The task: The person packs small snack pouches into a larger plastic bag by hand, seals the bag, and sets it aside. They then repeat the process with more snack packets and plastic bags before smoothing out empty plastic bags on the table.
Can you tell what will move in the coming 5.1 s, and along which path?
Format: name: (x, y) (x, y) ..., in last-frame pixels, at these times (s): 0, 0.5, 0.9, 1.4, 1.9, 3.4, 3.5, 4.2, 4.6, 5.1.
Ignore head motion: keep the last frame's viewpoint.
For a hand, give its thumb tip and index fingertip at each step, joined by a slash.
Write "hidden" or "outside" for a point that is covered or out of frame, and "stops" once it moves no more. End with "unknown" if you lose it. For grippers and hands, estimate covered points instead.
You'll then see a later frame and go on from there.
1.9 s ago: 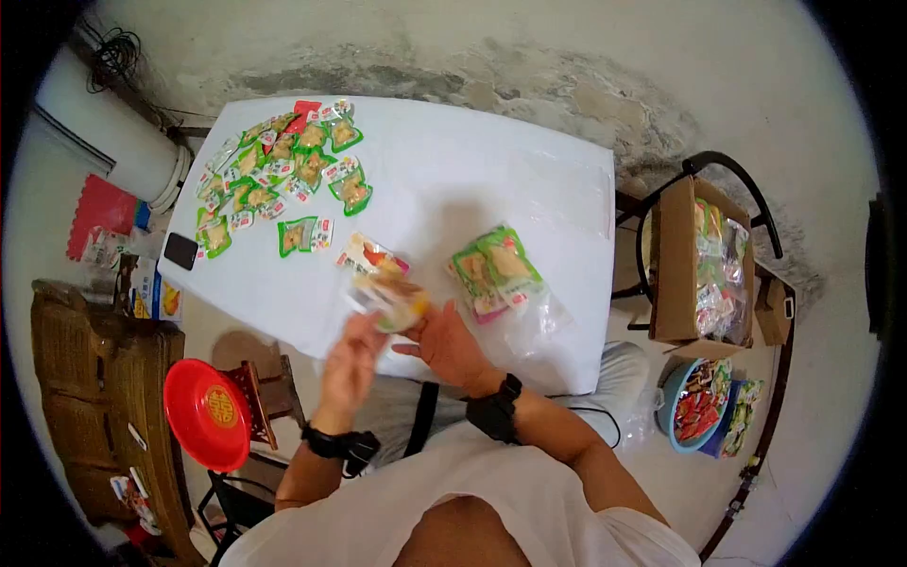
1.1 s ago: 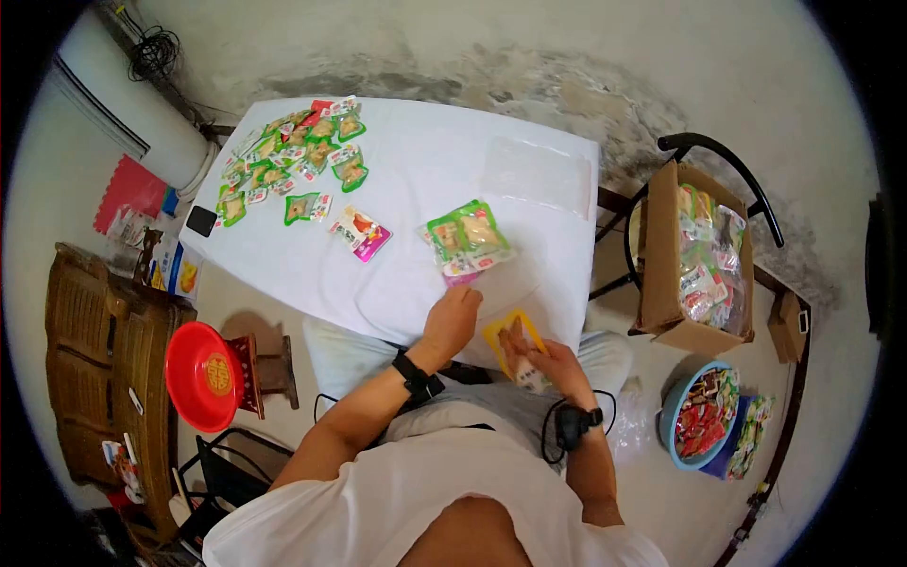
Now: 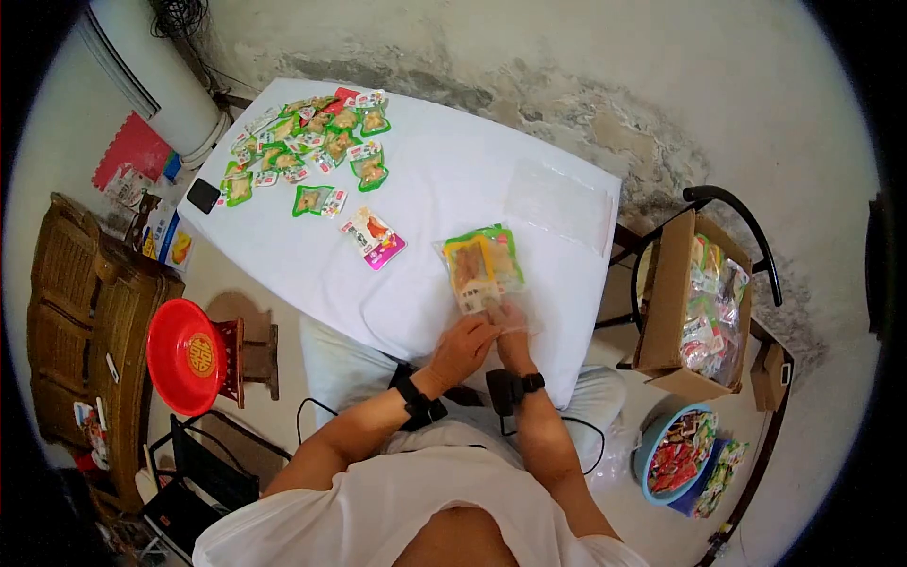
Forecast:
clear zip bag of snacks: (489, 283) (490, 287) (487, 289) (502, 325) (500, 363) (491, 373) (494, 376) (523, 374) (536, 381) (554, 401)
left hand: (493, 335)/(496, 328) (480, 351)/(488, 326) (466, 344)/(481, 329) (450, 271)/(452, 261) (451, 311)/(453, 307) (471, 320)/(469, 317) (479, 322)/(478, 317) (478, 321)/(477, 318) (479, 324)/(478, 321) (535, 332)/(540, 304)
right hand: (488, 301)/(485, 302) (499, 348)/(502, 340) (529, 323)/(529, 305) (560, 298)/(555, 274) (568, 335)/(569, 335) (514, 327)/(520, 327) (513, 327)/(521, 326) (560, 329)/(565, 326) (577, 332)/(579, 329) (570, 331)/(574, 331)

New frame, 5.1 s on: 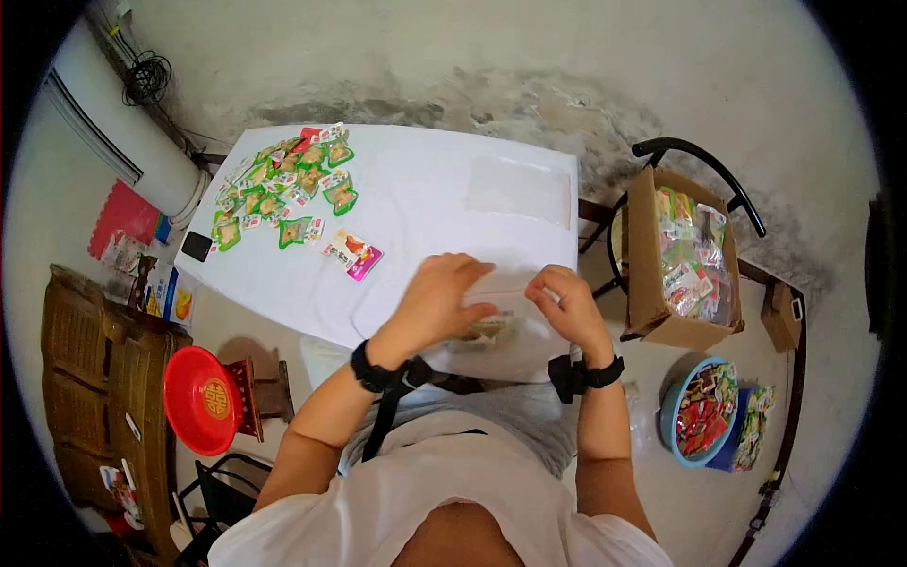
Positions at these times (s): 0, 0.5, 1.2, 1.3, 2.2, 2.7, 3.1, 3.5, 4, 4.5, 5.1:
clear zip bag of snacks: (489, 326) (501, 319) (671, 310) (701, 304) (683, 259) stops
clear zip bag: hidden hidden hidden hidden hidden hidden (524, 208) (523, 186) (512, 185) (437, 291) (430, 265)
left hand: (493, 294)/(491, 267) (450, 295)/(446, 291) (449, 296)/(450, 293) (447, 296)/(448, 296) (448, 313)/(449, 311) (396, 299)/(401, 298) (375, 299)/(380, 295) (398, 311)/(403, 309) (420, 303)/(424, 296) (416, 270)/(424, 264) (412, 243)/(424, 234)
right hand: (531, 290)/(535, 290) (534, 291)/(539, 283) (614, 279)/(612, 277) (647, 266)/(647, 265) (694, 266)/(697, 262) (651, 243)/(652, 232) (534, 237)/(538, 216) (537, 215)/(539, 216) (512, 219)/(515, 224) (458, 317)/(451, 291) (468, 306)/(465, 289)

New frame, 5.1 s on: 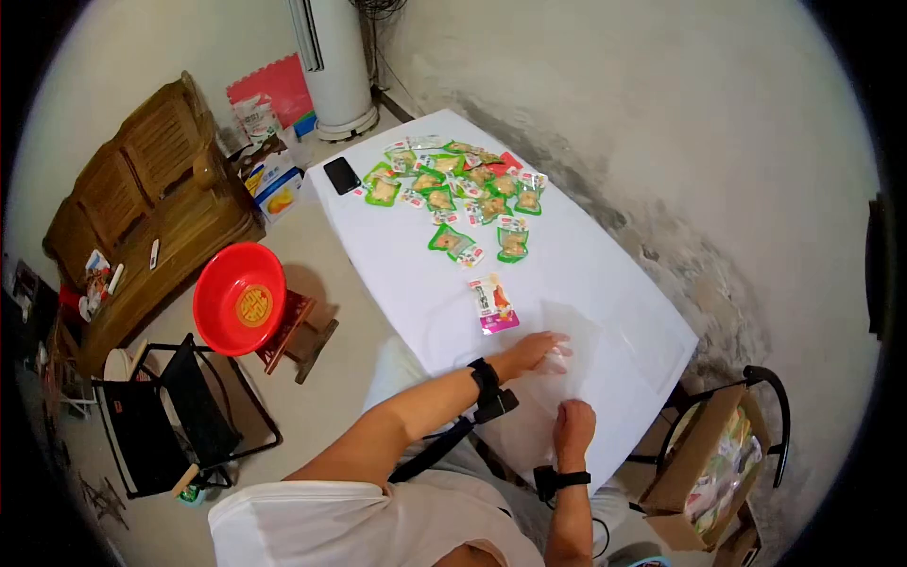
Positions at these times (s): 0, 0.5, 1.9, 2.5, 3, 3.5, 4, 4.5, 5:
clear zip bag: (556, 366) (584, 348) (545, 376) (544, 364) (548, 363) (597, 344) (575, 341) (556, 345) (562, 352)
left hand: (558, 339)/(568, 337) (581, 326)/(596, 319) (533, 380)/(531, 386) (539, 390)/(533, 389) (538, 387)/(535, 383) (556, 350)/(557, 345) (537, 355)/(539, 358) (500, 346)/(496, 325) (484, 304)/(487, 297)
right hand: (555, 415)/(565, 401) (578, 393)/(591, 378) (547, 397)/(559, 387) (547, 393)/(559, 380) (551, 397)/(556, 393) (627, 367)/(630, 360) (597, 365)/(599, 363) (577, 376)/(579, 376) (570, 382)/(571, 382)

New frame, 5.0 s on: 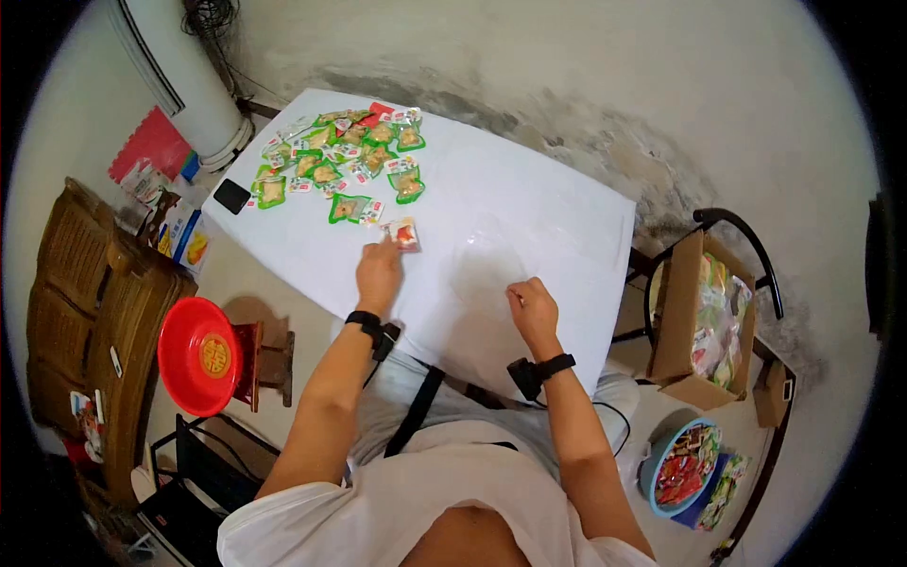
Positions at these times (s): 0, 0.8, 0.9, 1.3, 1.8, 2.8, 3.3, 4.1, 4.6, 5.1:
clear zip bag: (488, 264) (506, 266) (506, 266) (506, 266) (513, 280) (499, 275) (509, 286) (539, 301) (545, 293) (517, 273)
pink and white snack pouch: (402, 235) (465, 313) (492, 331) (524, 341) (505, 362) (463, 348) (482, 325) (506, 323) (529, 311) (503, 285)
left hand: (396, 251)/(396, 243) (431, 315)/(442, 310) (450, 336)/(464, 335) (458, 319)/(460, 288) (477, 313)/(476, 299) (448, 343)/(451, 343) (462, 331)/(472, 322) (491, 321)/(495, 312) (486, 320)/(494, 311) (466, 312)/(478, 299)
right hand: (511, 289)/(512, 289) (517, 291)/(505, 297) (525, 299)/(497, 309) (557, 334)/(544, 325) (537, 354)/(529, 348) (508, 315)/(510, 314) (492, 331)/(494, 329) (517, 325)/(526, 311) (473, 320)/(475, 305) (466, 332)/(473, 311)

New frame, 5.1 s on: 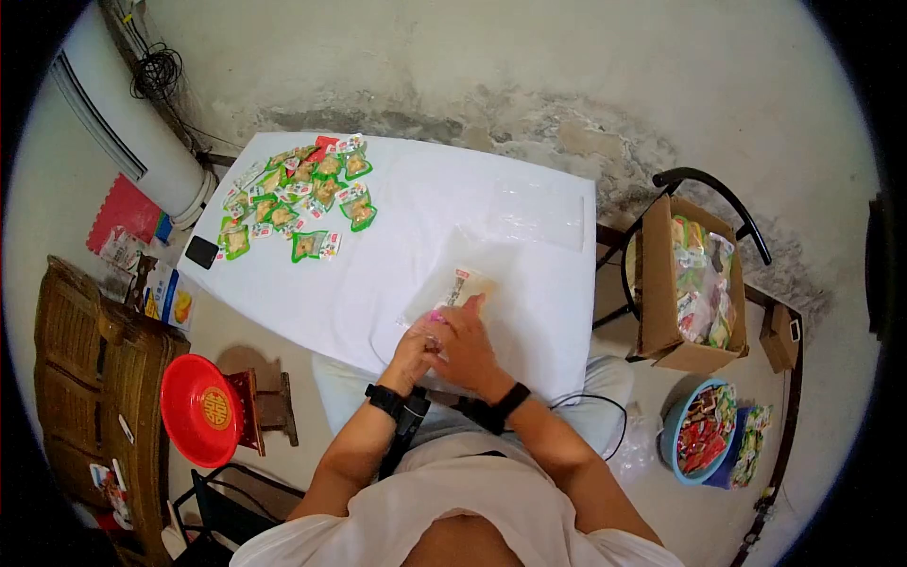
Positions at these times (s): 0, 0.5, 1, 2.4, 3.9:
clear zip bag: (462, 281) (450, 282) (476, 293) stops
pink and white snack pouch: (463, 292) (446, 302) (472, 307) (488, 277) (489, 272)
green snack pouch: (316, 245) (316, 245) (316, 245) (316, 245) (338, 270)
left hand: (432, 325)/(443, 311) (426, 311)/(431, 299) (459, 323)/(455, 299) (459, 333)/(470, 314) (331, 279)/(321, 265)
right hand: (432, 346)/(433, 325) (461, 334)/(464, 327) (476, 352)/(481, 348) (481, 304)/(482, 299) (486, 333)/(489, 317)

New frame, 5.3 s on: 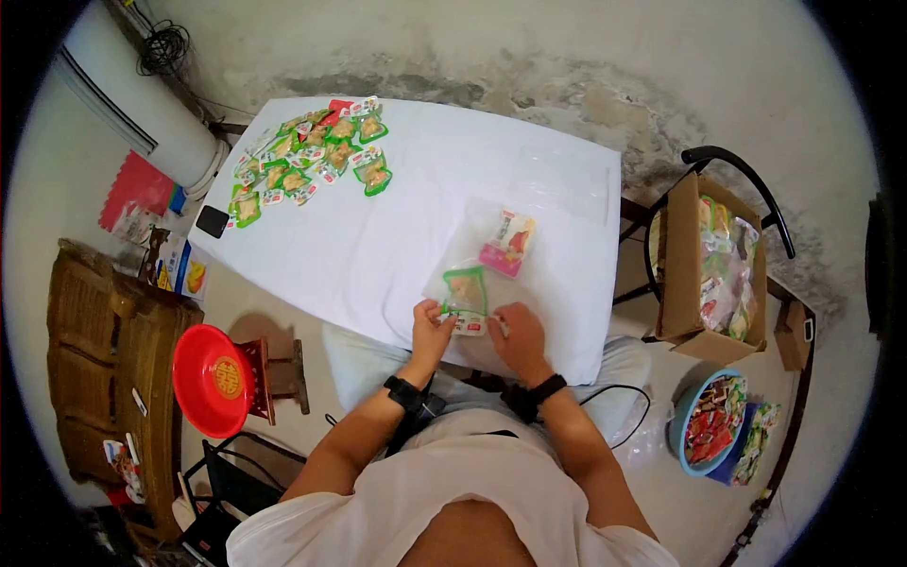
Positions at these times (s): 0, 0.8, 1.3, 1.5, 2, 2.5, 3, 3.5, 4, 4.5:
green snack pouch: (465, 301) (457, 277) (461, 255) (471, 236) (473, 237) (473, 237) (473, 237) (473, 237) (473, 237) hidden
green snack pouch: (371, 172) (371, 172) (371, 172) (371, 172) (371, 172) (367, 175) (415, 315) (499, 359) (477, 276) (475, 247)
left hand: (453, 315)/(436, 297) (431, 295)/(430, 288) (432, 300)/(431, 294) (434, 302)/(434, 297) (406, 240)/(401, 229) (381, 201)/(372, 190) (388, 315)/(391, 304) (458, 309)/(456, 282) (460, 290)/(467, 280) (464, 298)/(476, 286)
right hand: (492, 319)/(499, 309) (462, 302)/(462, 296) (453, 295)/(450, 276) (459, 278)/(455, 272) (477, 297)/(473, 277) (476, 318)/(466, 314) (466, 318)/(477, 282) (507, 359)/(501, 348) (478, 288)/(475, 289) (482, 270)/(476, 262)

